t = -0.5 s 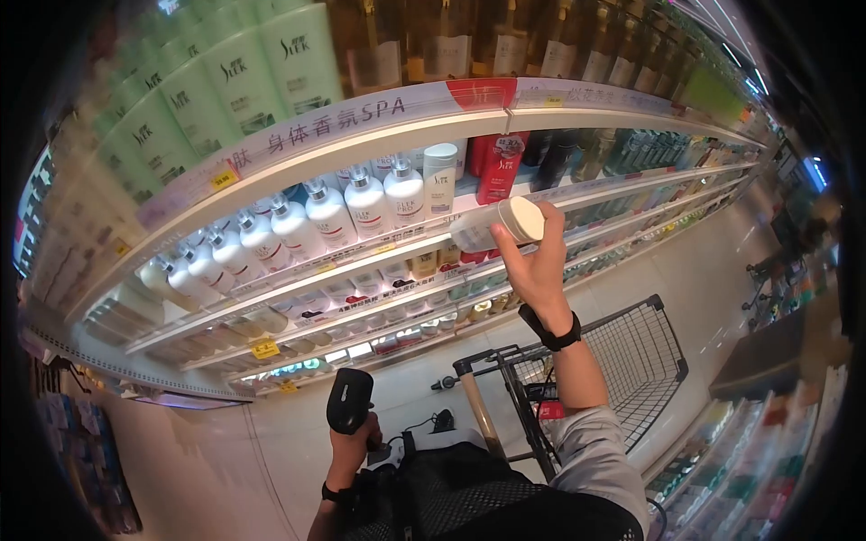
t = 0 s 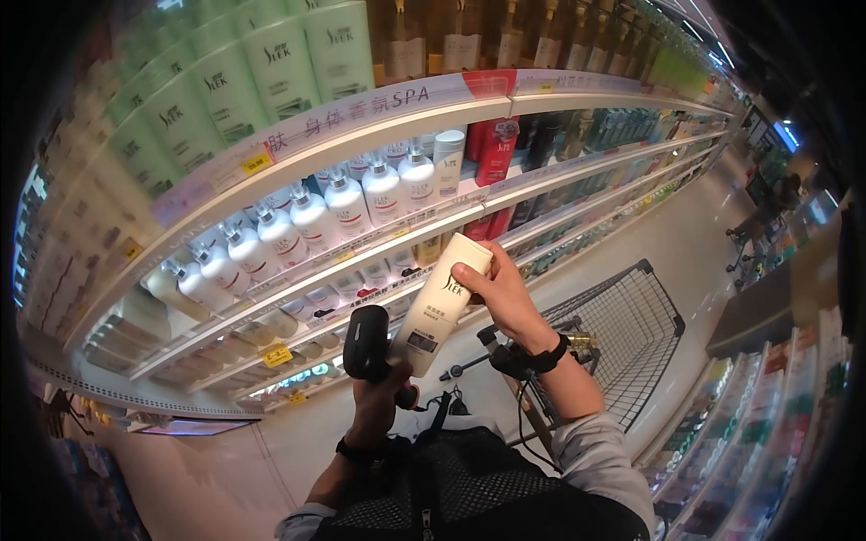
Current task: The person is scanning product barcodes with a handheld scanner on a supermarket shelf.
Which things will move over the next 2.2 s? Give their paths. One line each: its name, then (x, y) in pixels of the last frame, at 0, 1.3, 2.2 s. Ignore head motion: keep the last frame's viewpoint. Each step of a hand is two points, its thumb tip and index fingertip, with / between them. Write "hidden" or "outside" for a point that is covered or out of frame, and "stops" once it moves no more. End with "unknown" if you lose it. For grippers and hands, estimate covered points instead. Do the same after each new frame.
cream-white Slek bottle: (440, 304) (468, 295) (465, 300)
black handheld barcode scanner: (367, 344) (411, 325) (406, 329)
left hand: (409, 364)/(396, 342) (433, 339)/(443, 326) (444, 351)/(439, 331)
right hand: (454, 264)/(461, 249) (492, 250)/(490, 245) (490, 239)/(476, 245)

